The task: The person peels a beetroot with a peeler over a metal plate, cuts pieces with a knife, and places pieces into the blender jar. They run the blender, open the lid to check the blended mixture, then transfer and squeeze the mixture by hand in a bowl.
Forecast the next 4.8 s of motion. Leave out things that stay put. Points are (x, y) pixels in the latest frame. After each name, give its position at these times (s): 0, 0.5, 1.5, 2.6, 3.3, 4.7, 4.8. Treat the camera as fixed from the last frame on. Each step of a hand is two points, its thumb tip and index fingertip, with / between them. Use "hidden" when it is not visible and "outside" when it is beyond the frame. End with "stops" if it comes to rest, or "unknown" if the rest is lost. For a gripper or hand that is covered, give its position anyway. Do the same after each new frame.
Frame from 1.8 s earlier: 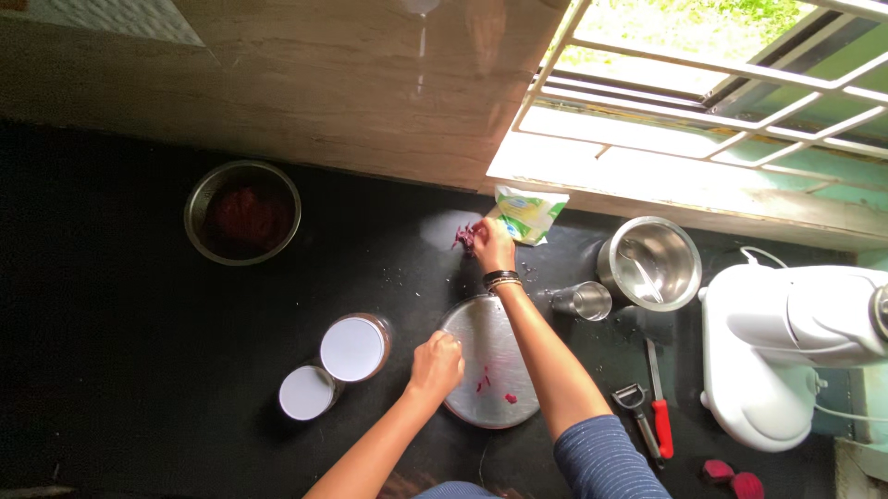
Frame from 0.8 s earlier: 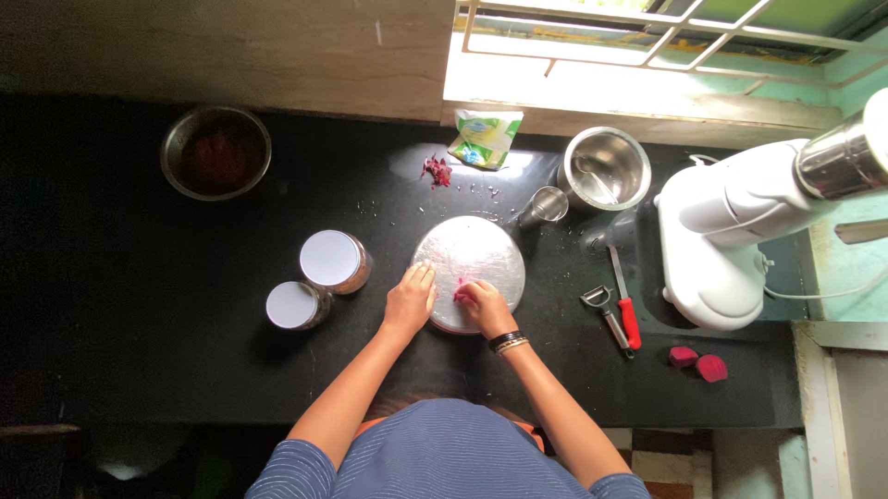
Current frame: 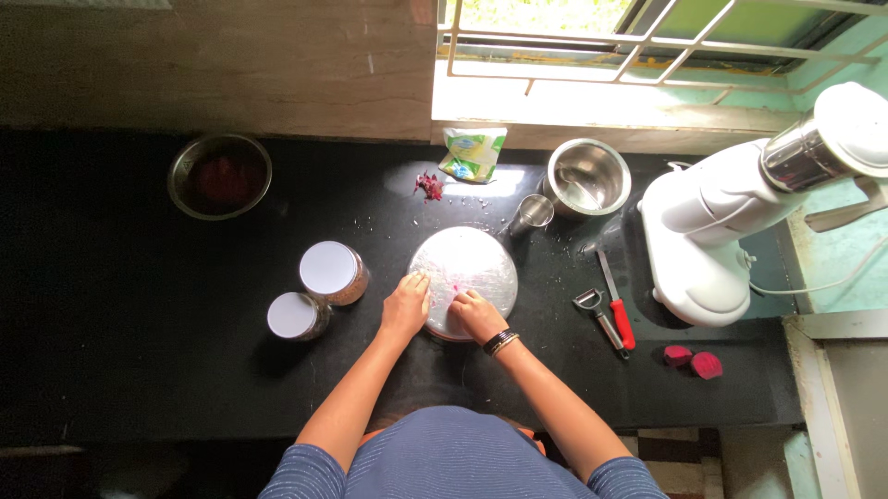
steel bowl with reddish liquid: (219, 176) (219, 176) (219, 176) (219, 176) (215, 180) (378, 203) (384, 205)
beetroot scraps: (458, 291) (458, 289) (428, 196) stops
left hand: (428, 293)/(428, 276) (428, 292)/(428, 277) (420, 278)/(418, 278) (319, 255)/(310, 250) (264, 202)/(267, 200) (378, 244)/(382, 251) (384, 248)/(388, 253)
right hand: (458, 313)/(454, 311) (454, 305)/(454, 301) (433, 195)/(423, 191) (426, 262)/(418, 253) (406, 242)/(403, 239) (450, 253)/(449, 250) (440, 245)/(438, 241)

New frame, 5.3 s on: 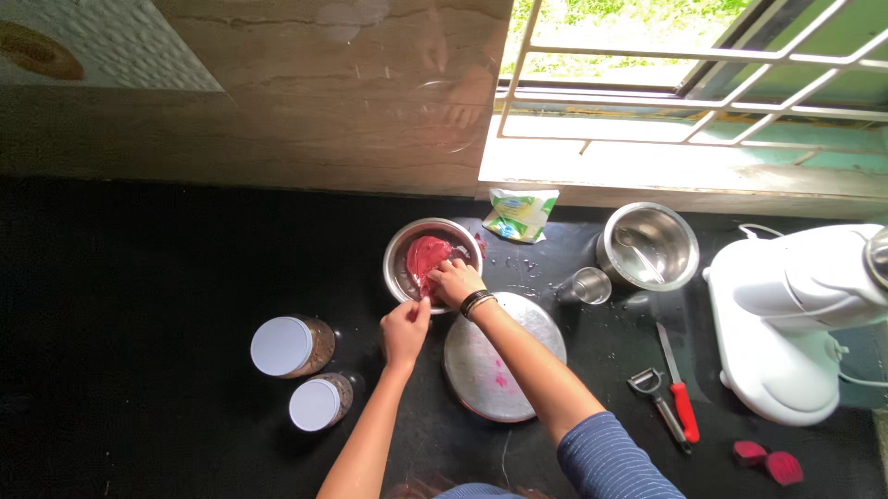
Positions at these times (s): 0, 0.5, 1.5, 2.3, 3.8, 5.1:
steel bowl with reddish liquid: (431, 265) (434, 269) (434, 269) (434, 269) (431, 271) (619, 440)
red-stained wet cloth: (429, 261) (433, 261) (435, 259) (452, 260) (430, 285) (634, 448)
left hand: (425, 300)/(423, 312) (429, 270)/(429, 259) (442, 294)/(432, 266) (444, 276)/(448, 256) (406, 296)/(408, 299) (576, 435)/(572, 436)
right hand: (436, 288)/(432, 276) (442, 282)/(441, 270) (445, 277)/(441, 275) (463, 259)/(473, 242) (438, 286)/(435, 265) (612, 448)/(625, 436)

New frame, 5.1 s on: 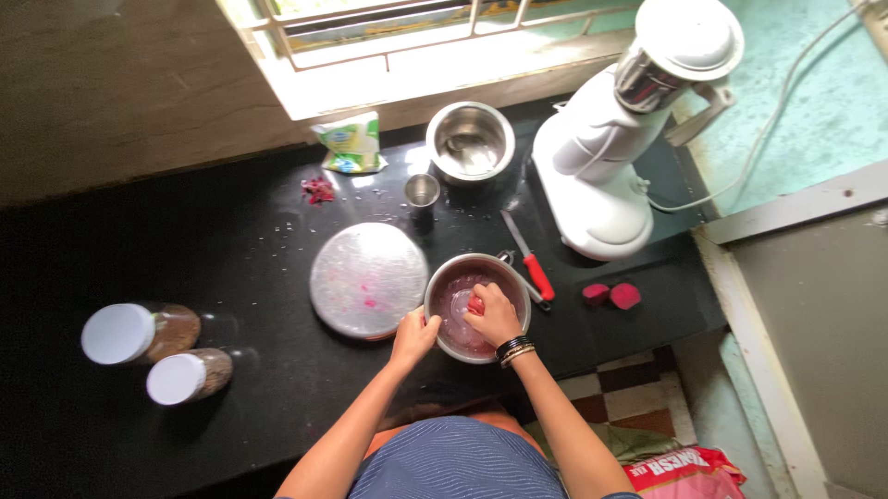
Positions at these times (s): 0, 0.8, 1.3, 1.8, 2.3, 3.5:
red-stained wet cloth: (476, 305) (494, 301) (492, 292) (483, 306) (481, 305) (487, 285)
left hand: (435, 315)/(436, 319) (454, 324)/(451, 319) (466, 291)/(468, 286) (466, 290)/(486, 292) (461, 290)/(480, 286) (467, 277)/(483, 284)
right hand: (465, 314)/(474, 301) (485, 298)/(480, 277) (490, 290)/(485, 275) (476, 280)/(483, 294) (468, 280)/(477, 293) (479, 283)/(482, 283)

